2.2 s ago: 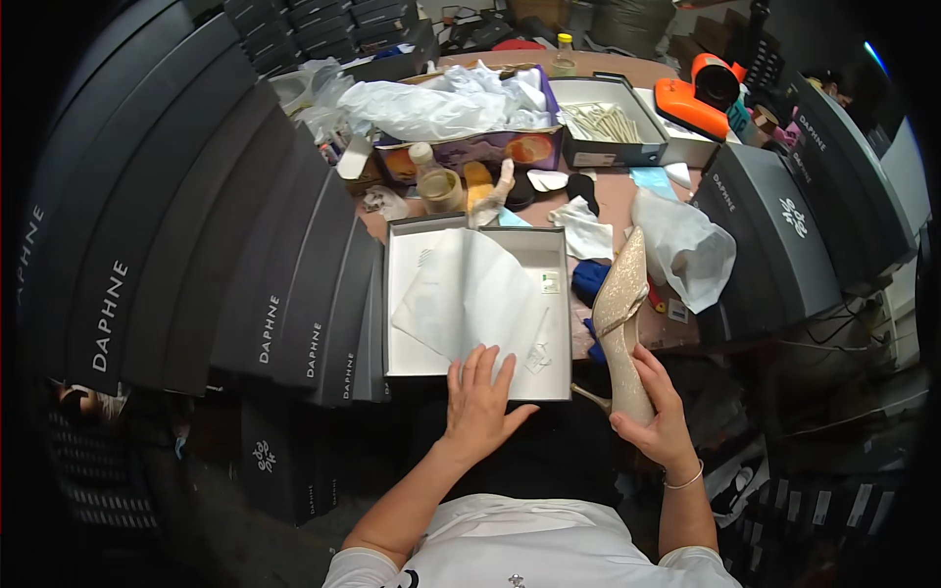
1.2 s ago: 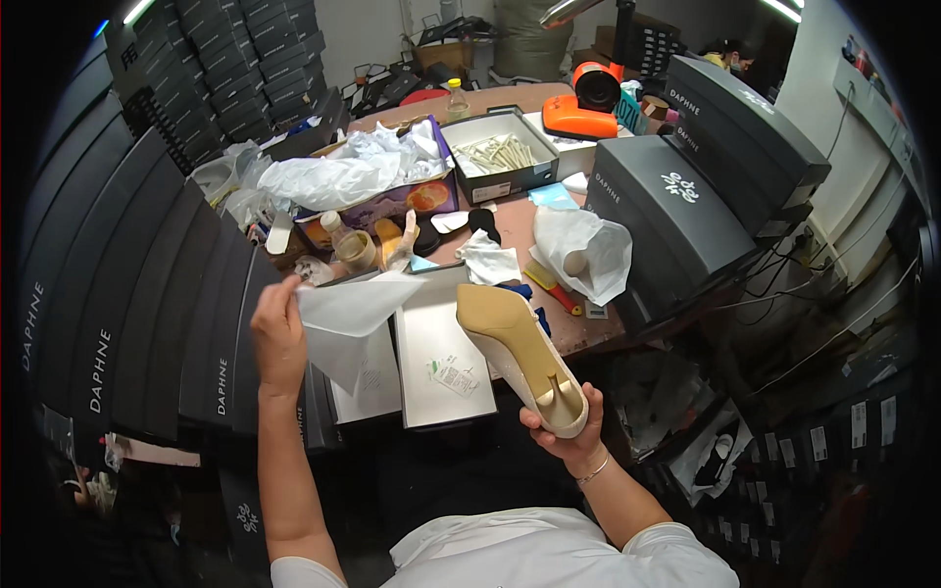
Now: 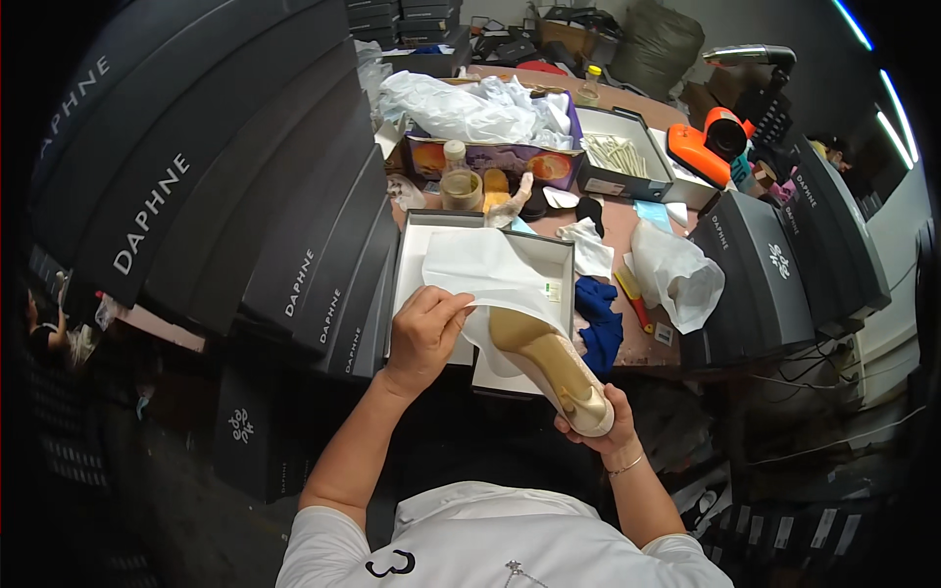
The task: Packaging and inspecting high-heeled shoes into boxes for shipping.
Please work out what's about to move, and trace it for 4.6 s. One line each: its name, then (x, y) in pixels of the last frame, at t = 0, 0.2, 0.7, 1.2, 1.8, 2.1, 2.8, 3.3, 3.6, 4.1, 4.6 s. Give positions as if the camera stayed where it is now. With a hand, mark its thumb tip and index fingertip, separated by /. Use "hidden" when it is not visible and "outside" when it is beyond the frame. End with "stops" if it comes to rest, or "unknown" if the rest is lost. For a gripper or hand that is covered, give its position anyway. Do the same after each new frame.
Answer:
beige high-heeled shoe: (544, 360) (550, 369) (544, 376) (575, 362) (482, 351) (489, 417) (488, 419) (471, 388) (475, 341) (482, 322) hidden
white dust bag: (485, 273) (481, 264) (538, 271) (570, 323) (469, 315) (480, 301) (473, 309) (452, 303) (441, 319) (465, 323) (497, 327)
left hand: (462, 308)/(468, 298) (486, 318)/(493, 306) (503, 346)/(510, 333) (586, 451)/(597, 442) (374, 291)/(400, 286) (408, 320)/(443, 307) (460, 392)/(415, 343) (439, 384)/(431, 366) (427, 409)/(419, 402) (503, 433)/(505, 429) (431, 406)/(436, 371)
right hand: (613, 378)/(563, 373) (619, 388)/(565, 378) (567, 385)/(557, 339) (562, 375)/(565, 331) (527, 452)/(519, 394) (497, 462)/(495, 404) (482, 445)/(482, 390) (480, 436)/(472, 383) (527, 370)/(492, 344) (505, 349)/(482, 321) (441, 396)/(435, 362)

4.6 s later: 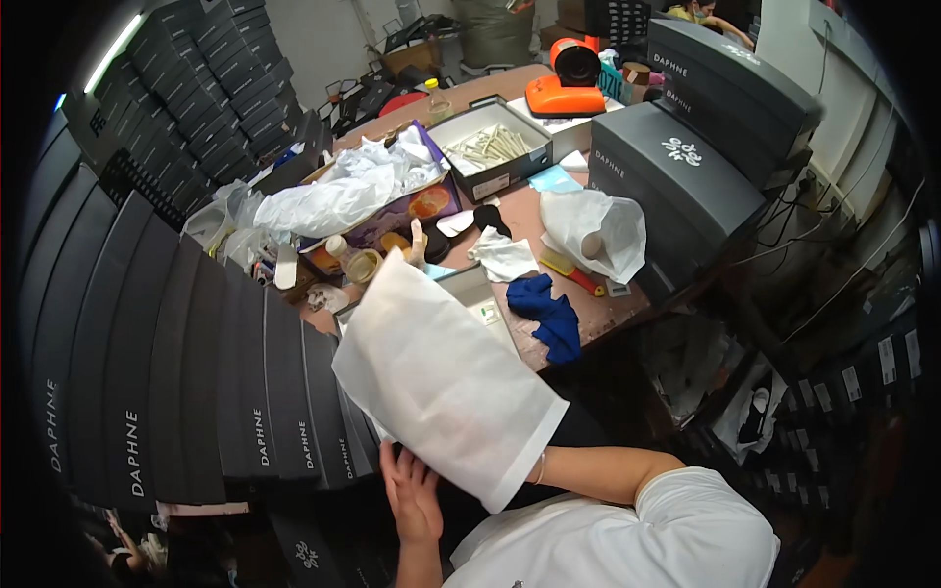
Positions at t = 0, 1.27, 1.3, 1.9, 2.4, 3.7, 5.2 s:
white dust bag: (441, 382) (473, 377) (472, 371) (491, 388) (491, 388) (491, 388) hidden
white dust bag with a shoe inside: (593, 232) (593, 232) (593, 232) (591, 227) (452, 347) (478, 341) hidden
dark grey Daphne shoebox: (468, 301) (468, 301) (468, 301) (468, 301) (468, 301) (435, 362) (528, 181)
left hand: (415, 476)/(416, 441) (487, 428)/(479, 424) (487, 427)/(477, 420) (490, 351)/(492, 332) (463, 377)/(492, 352) (443, 388)/(431, 372) (459, 249)/(493, 221)
right hand: (429, 461)/(409, 435) (492, 402)/(491, 375) (491, 400)/(487, 367) (563, 171)/(566, 175) (491, 419)/(467, 407) (505, 361)/(499, 323) (569, 351)/(552, 311)

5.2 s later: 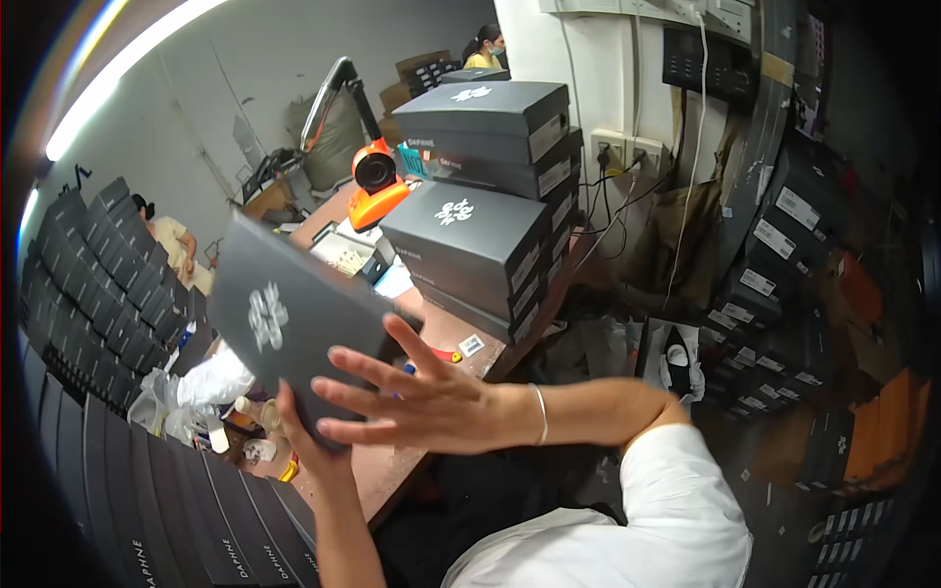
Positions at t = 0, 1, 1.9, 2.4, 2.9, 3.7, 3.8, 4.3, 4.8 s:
dark grey Daphne shoebox: (301, 323) (489, 77) hidden hidden hidden hidden hidden hidden hidden
dark grey Daphne shoebox: hidden hidden hidden hidden hidden (363, 449) (374, 453) (380, 418) (363, 472)
left hand: (280, 386)/(302, 356) (448, 80)/(424, 103) (409, 574)/(388, 538) (404, 575)/(382, 542) (423, 550)/(402, 511) (321, 479)/(341, 463) (354, 474)/(370, 472) (372, 467)/(361, 456) (355, 534)/(323, 523)
right hand: (378, 424)/(326, 405) (561, 72)/(553, 72) (330, 446)/(296, 441) unknown

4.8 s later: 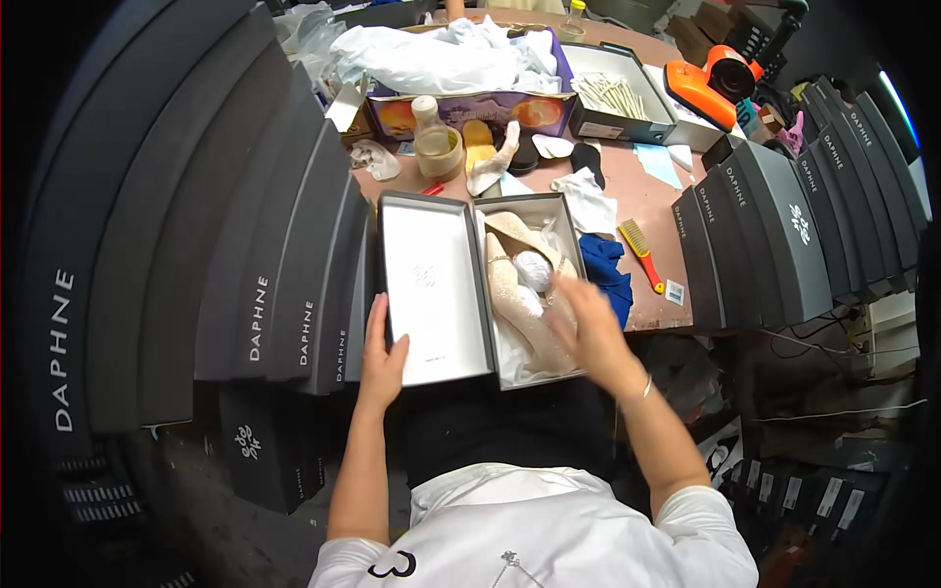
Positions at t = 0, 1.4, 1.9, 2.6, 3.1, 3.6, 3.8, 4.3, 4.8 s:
beige high-heeled shoe: (526, 243) (462, 364) (475, 377) (490, 379) (427, 300) (474, 367) (480, 374) (475, 362) (478, 357)
crumpled white paper ball: (531, 270) (473, 343) (473, 359) (485, 330) (423, 268) (461, 320) (474, 349) (488, 351) (549, 255)
left hand: (406, 342)/(380, 302) (431, 317)/(487, 317) (433, 352)/(470, 333) (495, 394)/(450, 347) (420, 311)/(411, 280) (469, 375)/(453, 341) (449, 353)/(471, 338) (428, 334)/(470, 322) (427, 339)/(465, 318)
right hand: (543, 317)/(549, 276) (498, 376)/(471, 350) (495, 373)/(470, 351) (472, 351)/(479, 275) (535, 337)/(543, 301) (467, 333)/(479, 327) (492, 367)/(502, 360) (492, 356)/(488, 305) (466, 336)/(475, 328)

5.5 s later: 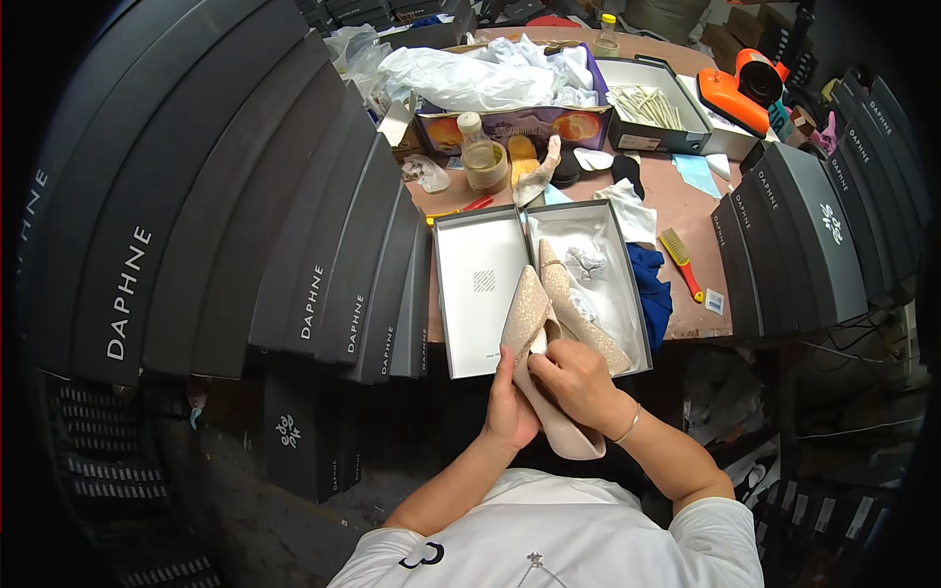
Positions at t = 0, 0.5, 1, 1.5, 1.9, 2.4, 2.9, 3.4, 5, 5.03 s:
beige high-heeled shoe: (544, 370) (523, 363) (517, 363) (508, 352) (513, 355) (517, 348) (461, 250) stops
beige high-heeled shoe: (573, 309) (573, 309) (573, 309) (573, 309) (573, 309) (573, 309) (533, 275) (533, 327) (500, 327) (504, 328)
crumpled white paper ball: (585, 262) (585, 262) (585, 262) (583, 254) (509, 334) (518, 312) (471, 253) stops
white toe insert: (538, 343) (536, 349) (514, 357) (505, 334) hidden hidden hidden hidden hidden hidden
white toe insert: hidden hidden hidden hidden hidden hidden (503, 270) (520, 317) (568, 306) (563, 306)
left hand: (495, 343)/(534, 330) (474, 336)/(515, 324) (478, 340)/(517, 331) (495, 346)/(521, 340) (503, 336)/(510, 317) (506, 343)/(506, 318) (495, 290)/(543, 278) (482, 309)/(539, 295) (452, 317)/(511, 315) (456, 316)/(515, 316)
right hand: (541, 375)/(544, 369) (553, 379)/(548, 361) (534, 385)/(526, 361) (580, 270)/(578, 251) (526, 344)/(519, 312) (549, 339)/(578, 270) (563, 346)/(557, 303) (535, 355)/(527, 301) (583, 316)/(586, 297) (572, 322)/(574, 298)

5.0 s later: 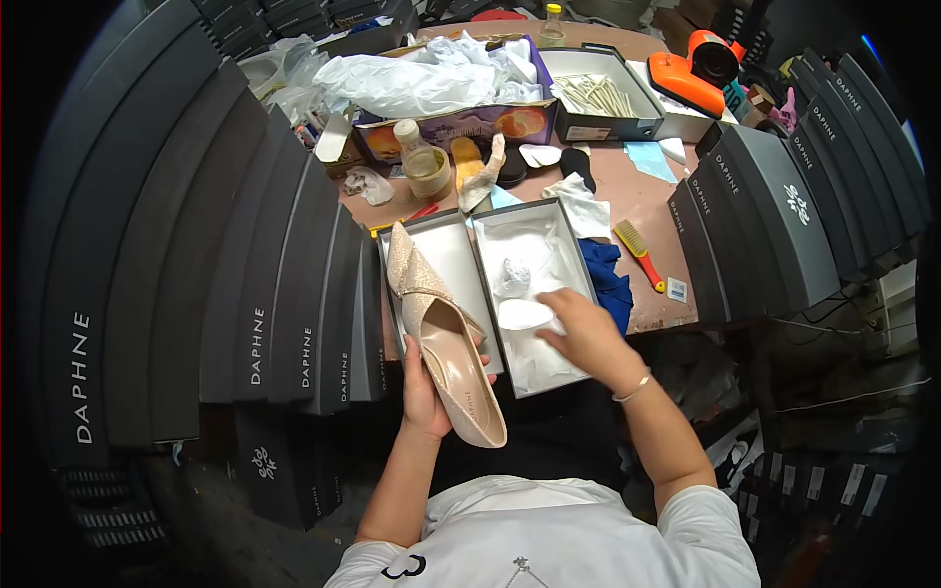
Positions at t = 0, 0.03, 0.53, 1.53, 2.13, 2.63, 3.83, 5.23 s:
beige high-heeled shoe: (400, 257) (400, 257) (400, 257) (400, 257) (400, 257) (400, 257) (403, 359) (437, 364)
beige high-heeled shoe: (448, 353) (452, 353) (468, 364) (459, 363) (492, 358) (505, 369) (550, 343) (498, 311)
crumpled white paper ball: (513, 275) (513, 275) (513, 275) (525, 272) (486, 349) (496, 332) hidden hidden
white toe insert: (523, 313) (519, 313) (463, 357) (450, 343) hidden hidden hidden hidden
white wrapping sheet: (541, 268) (541, 268) (541, 268) (522, 296) (535, 244) stops
left hand: (404, 337)/(465, 328) (408, 336)/(469, 329) (412, 342)/(481, 331) (419, 346)/(480, 343) (459, 340)/(505, 330) (505, 377)/(530, 359) (452, 369)/(490, 388) (404, 354)/(446, 339)
right hand: (540, 322)/(542, 302) (529, 328)/(529, 304) (507, 378)/(490, 354) (536, 285)/(532, 255) (505, 366)/(489, 336) (498, 342)/(509, 271) (530, 354)/(511, 370) (582, 208)/(583, 200)

